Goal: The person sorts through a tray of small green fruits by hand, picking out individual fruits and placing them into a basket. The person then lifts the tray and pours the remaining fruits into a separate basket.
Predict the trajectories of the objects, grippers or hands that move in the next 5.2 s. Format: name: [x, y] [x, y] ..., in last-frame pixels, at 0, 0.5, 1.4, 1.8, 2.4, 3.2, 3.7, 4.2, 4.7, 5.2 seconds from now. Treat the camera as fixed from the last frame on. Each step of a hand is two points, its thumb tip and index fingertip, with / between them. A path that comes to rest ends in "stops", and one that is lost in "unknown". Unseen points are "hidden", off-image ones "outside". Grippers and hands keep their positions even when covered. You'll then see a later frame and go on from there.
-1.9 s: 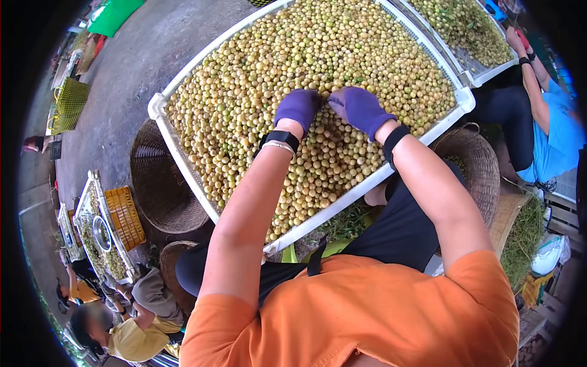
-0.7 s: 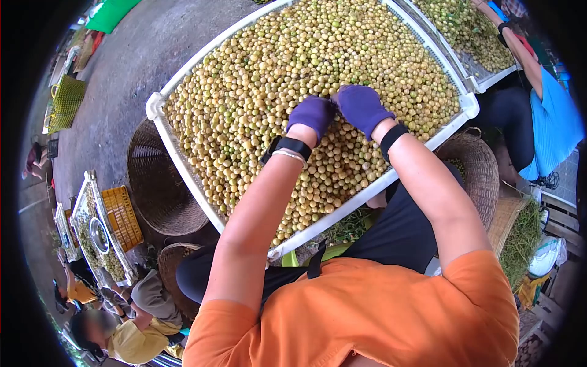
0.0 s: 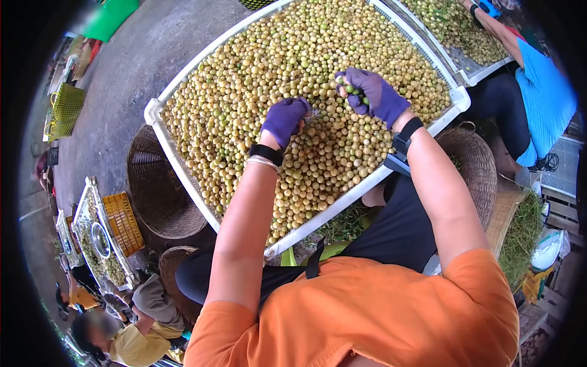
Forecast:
white plastic tray of small fruits: [305, 105] [305, 105] [305, 105] [305, 105] [305, 105] [305, 105] [305, 105] [305, 105] [300, 109] [306, 116]
handful of small green fruits: [349, 89] [358, 90] [372, 155] [352, 169] [341, 169] [337, 156] [374, 161] [486, 209] hidden hidden
left hand: [306, 104]/[307, 110] [326, 115]/[321, 114] [318, 126]/[312, 127] [314, 170]/[320, 166] [312, 174]/[315, 171] [330, 149]/[338, 143] [312, 163]/[325, 157] [346, 243]/[351, 237] [320, 225]/[328, 213] [268, 219]/[261, 204]
right hand: [346, 74]/[337, 80] [352, 69]/[341, 77] [366, 124]/[350, 128] [348, 142]/[330, 144] [340, 144]/[324, 150] [323, 157]/[329, 135] [376, 137]/[367, 130] [499, 200]/[494, 192] [504, 166]/[502, 151] [476, 180]/[477, 157]

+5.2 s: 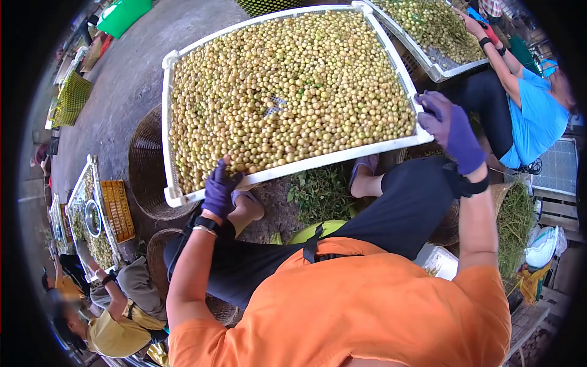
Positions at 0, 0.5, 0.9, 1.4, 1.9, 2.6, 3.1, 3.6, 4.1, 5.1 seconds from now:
left hand: [239, 171]/[233, 152] [272, 125]/[280, 123] [254, 126]/[264, 121] [242, 115]/[251, 109] [275, 103]/[279, 107] [294, 96]/[293, 94] [274, 100]/[273, 101] [282, 104]/[282, 104] [263, 90]/[268, 89] [261, 90]/[266, 92]
right hand: [421, 97]/[419, 83] [317, 74]/[321, 72] [460, 6]/outside outside [312, 108]/[307, 101] [310, 87]/[311, 87] [299, 102]/[300, 99] [302, 111]/[299, 110] [297, 102]/[299, 102] [300, 92]/[297, 95]

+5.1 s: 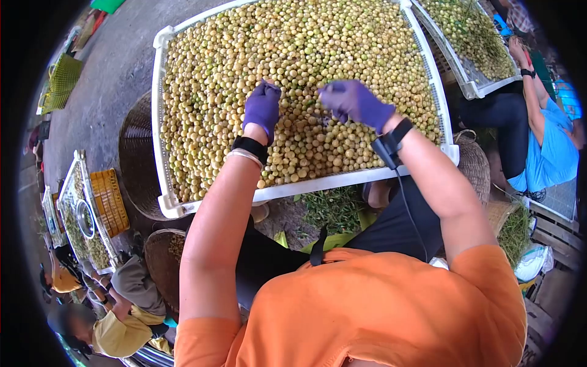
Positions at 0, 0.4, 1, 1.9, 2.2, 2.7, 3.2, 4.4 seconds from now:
left hand: [278, 88]/[283, 90] [315, 103]/[309, 102] [288, 78]/[291, 87] [292, 86]/[287, 85] [303, 83]/[310, 87] [304, 116]/[301, 106] [301, 103]/[300, 99] [316, 126]/[314, 123]
right hand: [331, 99]/[326, 102] [332, 93]/[334, 99] [332, 107]/[330, 105] [323, 106]/[321, 106] [326, 79]/[325, 86] [324, 103]/[330, 101] [329, 105]/[330, 105] [337, 73]/[336, 74]

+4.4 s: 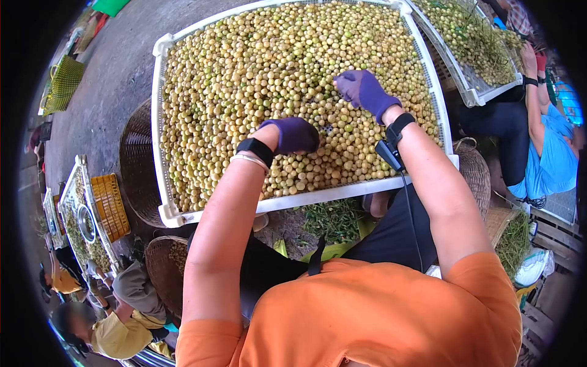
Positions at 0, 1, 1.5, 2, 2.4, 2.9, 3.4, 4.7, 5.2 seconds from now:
handful of small green fruits: hidden [358, 95] [362, 86] [367, 77] [372, 69] [352, 159] [343, 153] hidden hidden
left hand: [314, 138]/[313, 135] [315, 127]/[308, 122] [295, 96]/[302, 101] [321, 116]/[317, 116] [309, 104]/[311, 108] [309, 136]/[316, 140] [337, 140]/[347, 142] [324, 185]/[319, 172] [270, 123]/[267, 123]
right hand: [336, 84]/[335, 85] [347, 77]/[344, 83] [331, 93]/[330, 90] [331, 91]/[333, 91] [380, 55]/[365, 62] [369, 134]/[347, 143] [369, 125]/[329, 129] [524, 142]/[511, 114] [312, 115]/[307, 101]

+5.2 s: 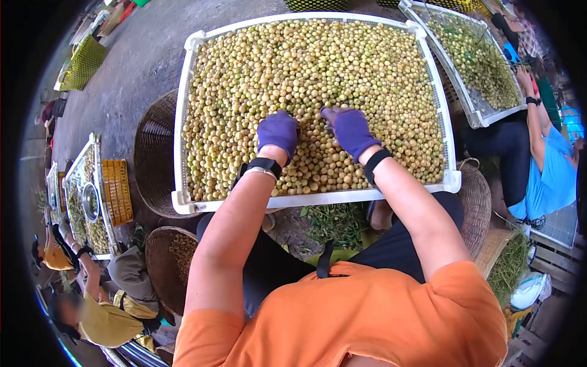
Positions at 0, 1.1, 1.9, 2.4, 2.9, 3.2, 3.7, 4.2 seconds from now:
thin fruit stems: hidden hidden [317, 129] [315, 131] [314, 133] [316, 135] [297, 126] hidden
left hand: [292, 126]/[288, 126] [297, 130]/[295, 128] [314, 121]/[315, 122] [330, 139]/[338, 151] [308, 115]/[317, 120] [305, 114]/[311, 117] [284, 104]/[290, 107] [286, 105]/[295, 115]
right hand: [330, 124]/[327, 110] [332, 114]/[332, 111] [326, 145]/[323, 127] [357, 95]/[359, 88] [334, 129]/[332, 128] [334, 131]/[335, 125] [317, 156]/[322, 150] [330, 156]/[339, 144]

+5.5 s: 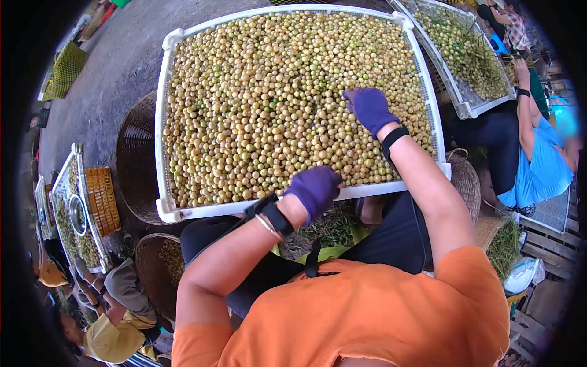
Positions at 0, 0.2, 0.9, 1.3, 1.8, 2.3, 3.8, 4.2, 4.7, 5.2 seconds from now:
left hand: [336, 196]/[335, 192] [339, 202]/[344, 188] [297, 123]/[296, 116] [314, 125]/[311, 115] [315, 116]/[310, 114] [331, 118]/[329, 105] [336, 78]/[337, 79] [357, 84]/[366, 96] [328, 95]/[329, 95] [327, 93]/[321, 90]
right hand: [349, 102]/[349, 99] [347, 104]/[348, 98] [347, 103]/[349, 104] [339, 117]/[342, 115] [339, 112]/[343, 110] [353, 82]/[352, 91] [418, 78]/[408, 75] [377, 93]/[373, 100] [379, 98]/[381, 95] [388, 90]/[390, 83]

